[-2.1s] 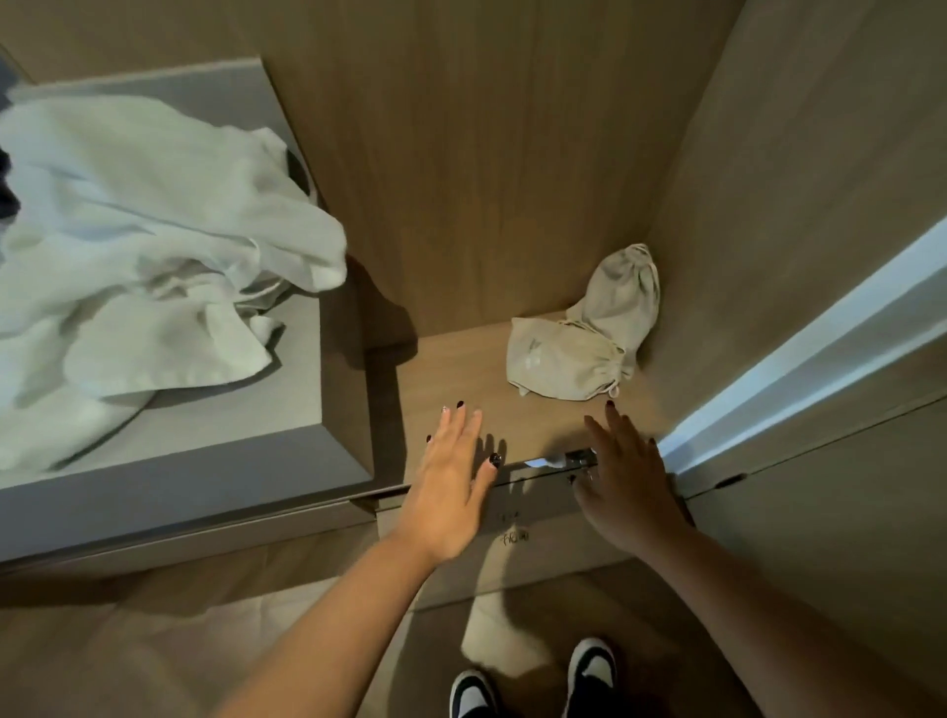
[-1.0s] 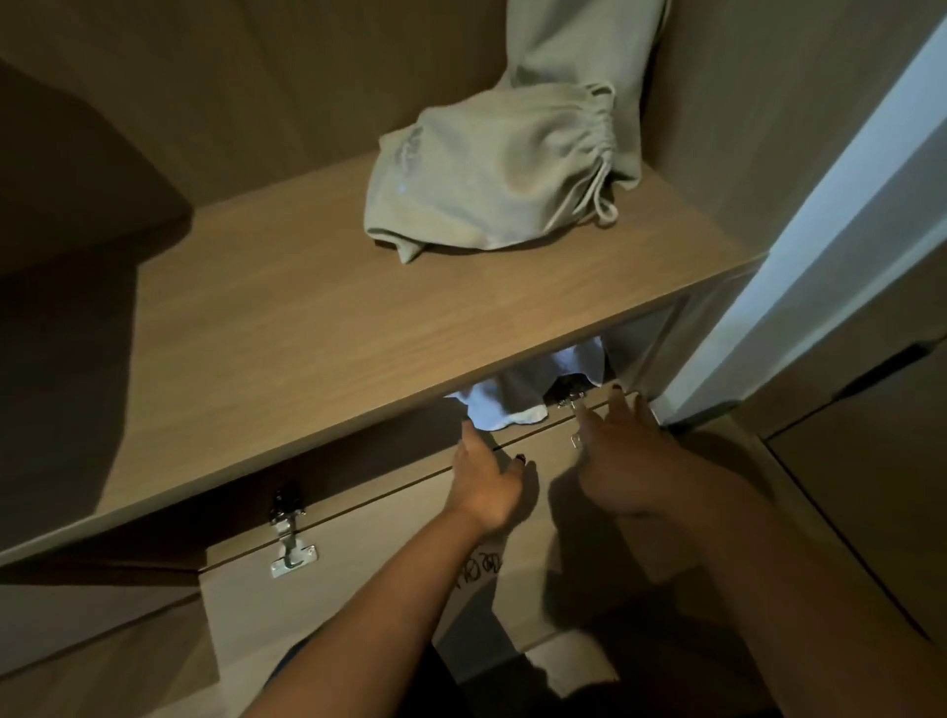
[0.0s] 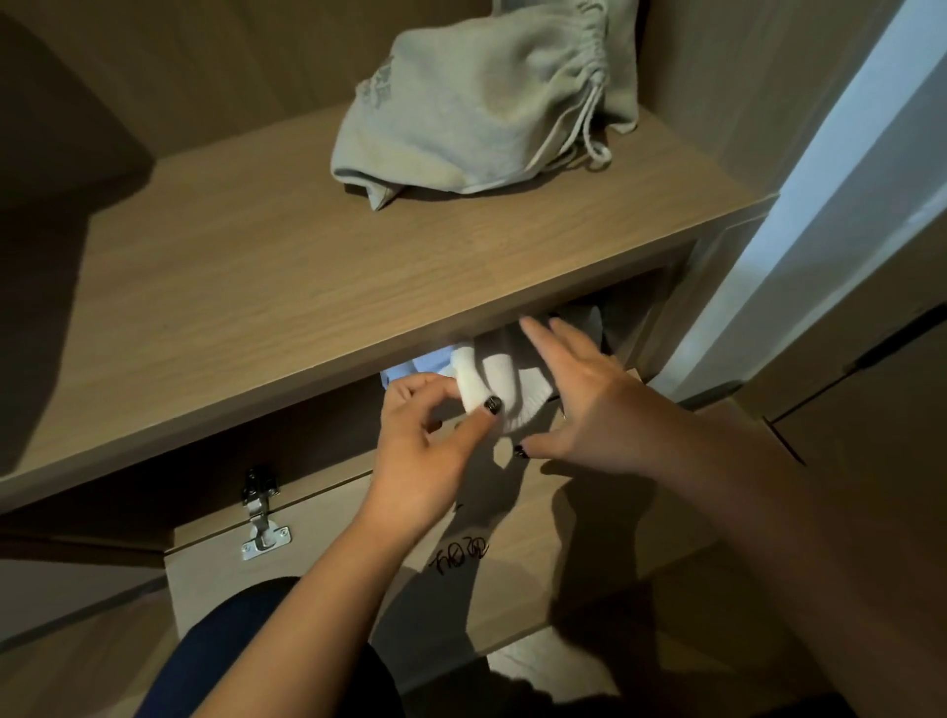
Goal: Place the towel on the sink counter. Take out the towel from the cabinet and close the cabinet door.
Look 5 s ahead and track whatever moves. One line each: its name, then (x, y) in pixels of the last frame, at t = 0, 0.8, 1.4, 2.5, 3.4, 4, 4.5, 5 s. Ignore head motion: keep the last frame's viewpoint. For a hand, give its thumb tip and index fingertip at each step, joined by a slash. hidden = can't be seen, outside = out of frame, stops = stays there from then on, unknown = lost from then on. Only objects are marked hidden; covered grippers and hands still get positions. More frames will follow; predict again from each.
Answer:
white towel: (491, 376) (561, 408) (502, 596) (575, 535) (779, 528) (632, 511) (567, 478) (681, 273)
wooden flap cabinet door: (444, 540) (444, 540) (444, 540) (444, 540) (444, 540) (462, 552) (415, 567) (405, 641)
left hand: (496, 404)/(497, 391) (465, 435)/(475, 404) (482, 509)/(494, 453) (482, 432)/(455, 394) (693, 485)/(682, 363) (554, 412)/(576, 323) (497, 421)/(515, 331) (517, 394)/(549, 244)
right hand: (514, 445)/(519, 308) (634, 259)/(642, 268) (485, 518)/(467, 417) (541, 415)/(543, 351) (714, 372)/(734, 336) (651, 459)/(668, 468) (645, 492)/(655, 486) (716, 481)/(738, 487)

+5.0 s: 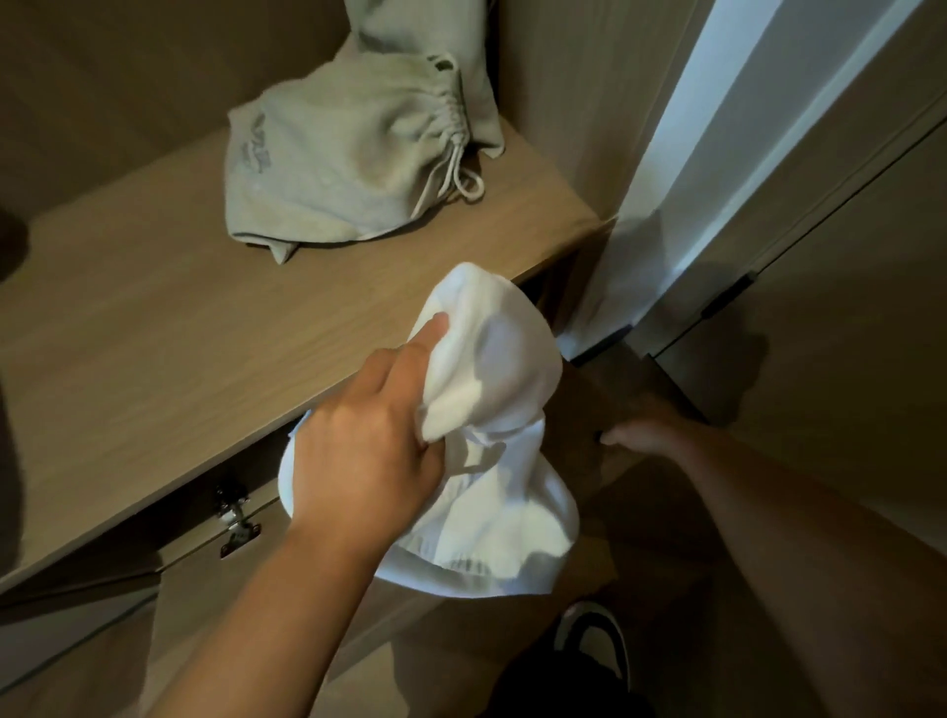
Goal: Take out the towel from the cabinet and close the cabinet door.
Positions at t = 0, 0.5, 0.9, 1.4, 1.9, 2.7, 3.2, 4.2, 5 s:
white towel: (473, 452) (396, 464) (383, 636) (386, 626) (369, 574) (239, 589) hidden hidden hidden
wooden flap cabinet door: (382, 600) (167, 622) (356, 466) (321, 499) (256, 479) (79, 560) hidden hidden hidden
left hand: (425, 439)/(430, 329) (382, 432)/(333, 367) (386, 652)/(366, 590) (381, 632)/(385, 631) (324, 571)/(332, 569) (193, 550)/(210, 556) unknown
right hand: (598, 432)/(612, 436) (617, 403)/(611, 396) (582, 360)/(564, 357) (541, 285)/(541, 295) (523, 239)/(517, 250) (363, 349)/(356, 368) unknown

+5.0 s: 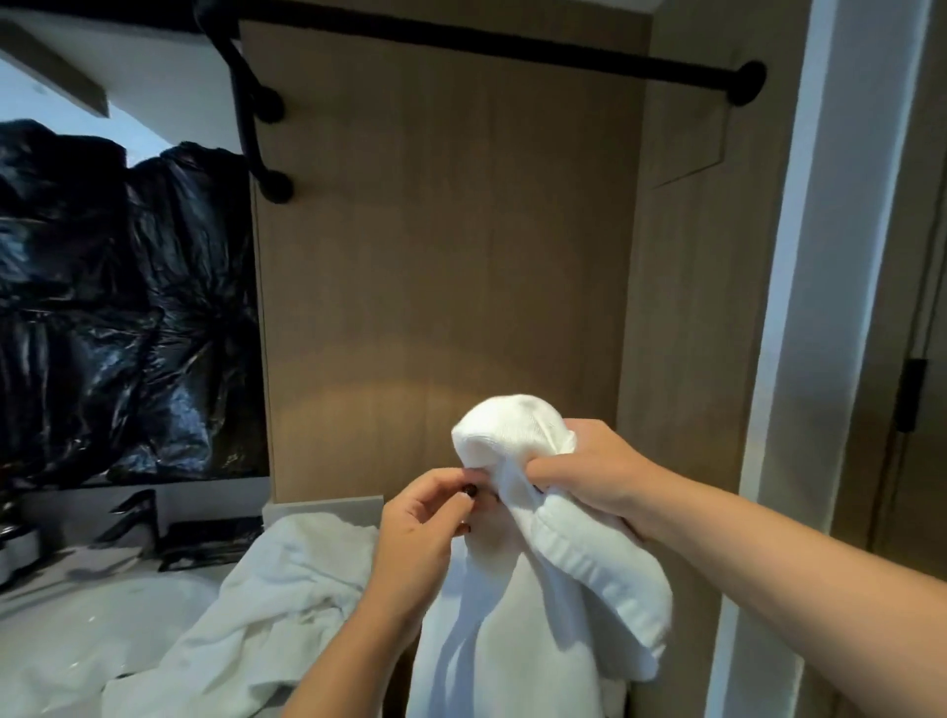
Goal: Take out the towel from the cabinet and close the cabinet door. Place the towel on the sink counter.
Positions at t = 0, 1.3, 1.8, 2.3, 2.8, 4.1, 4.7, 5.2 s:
white towel: (525, 563) (249, 544) (249, 565) (249, 601) (272, 591) (234, 642) (204, 616) (177, 614)
left hand: (463, 497)/(486, 479) (201, 495)/(193, 501) (209, 515)/(217, 501) (258, 620)/(265, 591) (279, 609)/(276, 566) (164, 667)/(174, 661) (168, 535)/(184, 526) (155, 529)/(160, 520)
right hand: (535, 482)/(523, 469) (329, 398)/(314, 390) (347, 478)/(344, 468) (254, 562)/(318, 535) (301, 557)/(336, 528) (279, 626)/(263, 591) (199, 604)/(225, 533) (214, 547)/(218, 564)

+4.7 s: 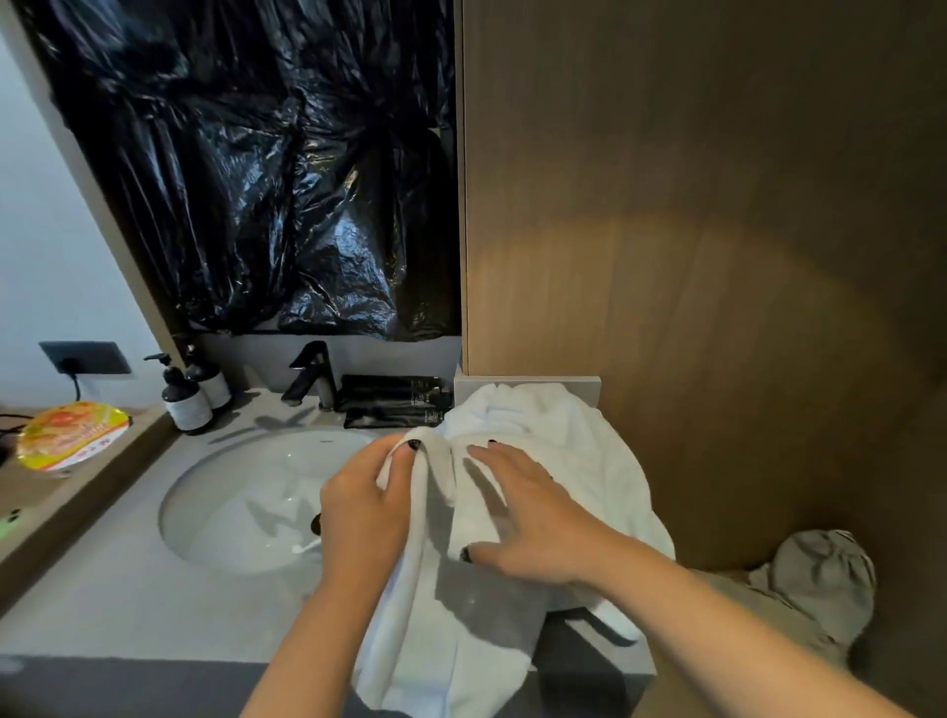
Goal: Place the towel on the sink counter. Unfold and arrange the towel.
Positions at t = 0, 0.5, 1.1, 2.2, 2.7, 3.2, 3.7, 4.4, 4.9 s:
white towel: (473, 570) (453, 583) (380, 603) outside outside outside outside outside outside
left hand: (401, 447)/(417, 434) (397, 454)/(410, 449) (273, 531)/(259, 557) (382, 511)/(391, 547) (450, 657)/(491, 624) (410, 545)/(421, 597) (350, 523)/(352, 572) (499, 622)/(499, 642) (387, 521)/(394, 543)
right hand: (461, 550)/(465, 444) (469, 475)/(479, 499) (487, 425)/(495, 460) (728, 591)/(715, 649) (485, 659)/(480, 713) (498, 656)/outside (617, 596)/(675, 700) (528, 549)/(588, 651) (572, 666)/outside

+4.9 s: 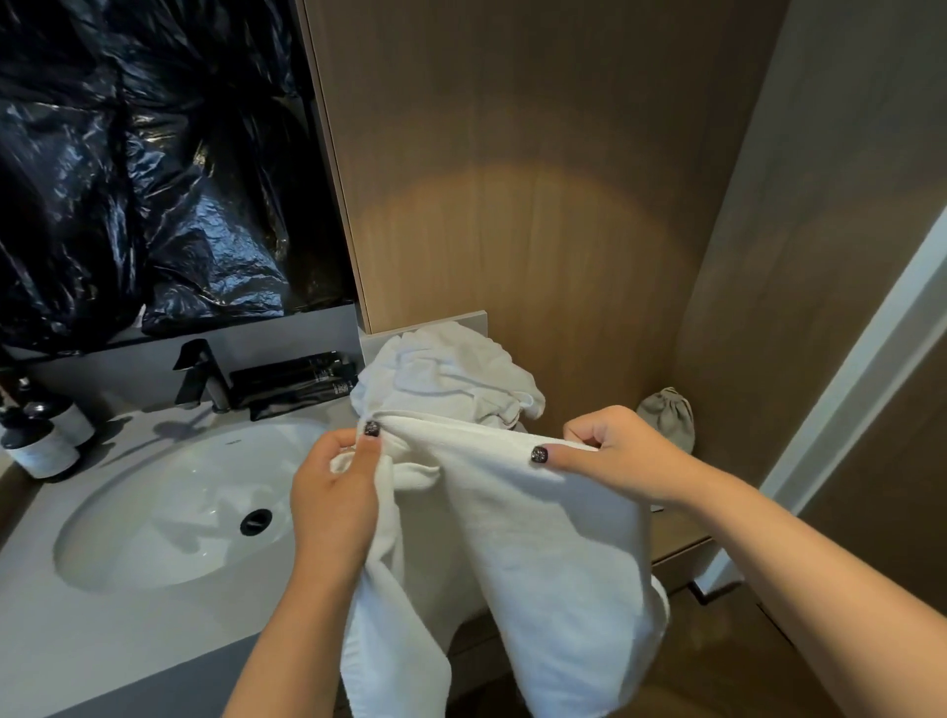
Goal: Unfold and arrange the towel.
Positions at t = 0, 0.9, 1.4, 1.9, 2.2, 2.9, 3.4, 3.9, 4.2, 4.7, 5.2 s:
white towel: (518, 548) (522, 555) (527, 577) (498, 598) (522, 606) (539, 619) (529, 626) (487, 538) (454, 456) (500, 396) (553, 391)
left hand: (367, 424)/(379, 438) (355, 416)/(346, 460) (462, 426)/(458, 443) (489, 484)/(500, 439) (495, 466)/(506, 439) (500, 478)/(508, 439) (474, 466)/(471, 447) (429, 331)/(462, 316) (349, 213)/(375, 182) (304, 217)/(319, 213) (348, 221)/(363, 218)
right hand: (534, 452)/(599, 463) (631, 444)/(601, 428) (549, 505)/(539, 492) (526, 473)/(528, 488) (516, 472)/(519, 476) (511, 496)/(532, 493) (480, 503)/(525, 489) (533, 466)/(566, 490) (562, 440)/(570, 457) (637, 291)/(658, 239) (707, 212)/(718, 211)

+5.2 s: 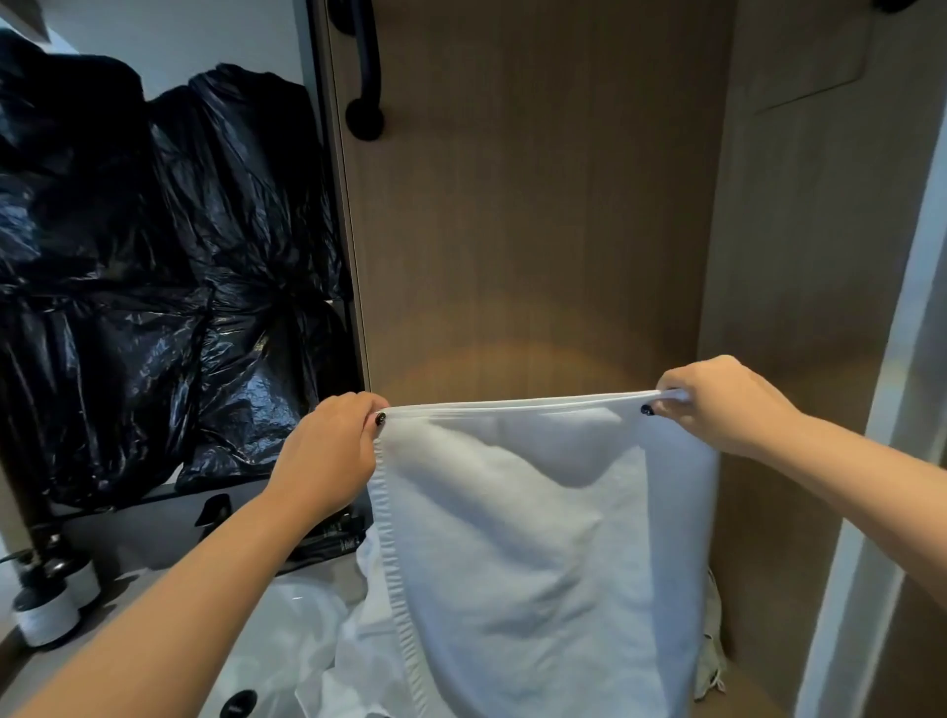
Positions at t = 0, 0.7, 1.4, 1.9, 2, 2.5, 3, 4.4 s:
white towel: (540, 555) (571, 580) (494, 626) (446, 558) (441, 556) (430, 523) (439, 552) (465, 618)
left hand: (374, 412)/(385, 407) (345, 449)/(365, 448) (322, 528)/(331, 533) (319, 498)/(318, 496) (321, 511)/(322, 508) (392, 518)/(370, 499) (406, 555)/(384, 535) outside/(436, 700)
right hand: (651, 400)/(661, 399) (658, 412)/(666, 414) (568, 483)/(570, 484) (503, 455)/(502, 454) (498, 463)/(496, 463) (448, 489)/(448, 473) (467, 514)/(477, 491) outside/(480, 692)

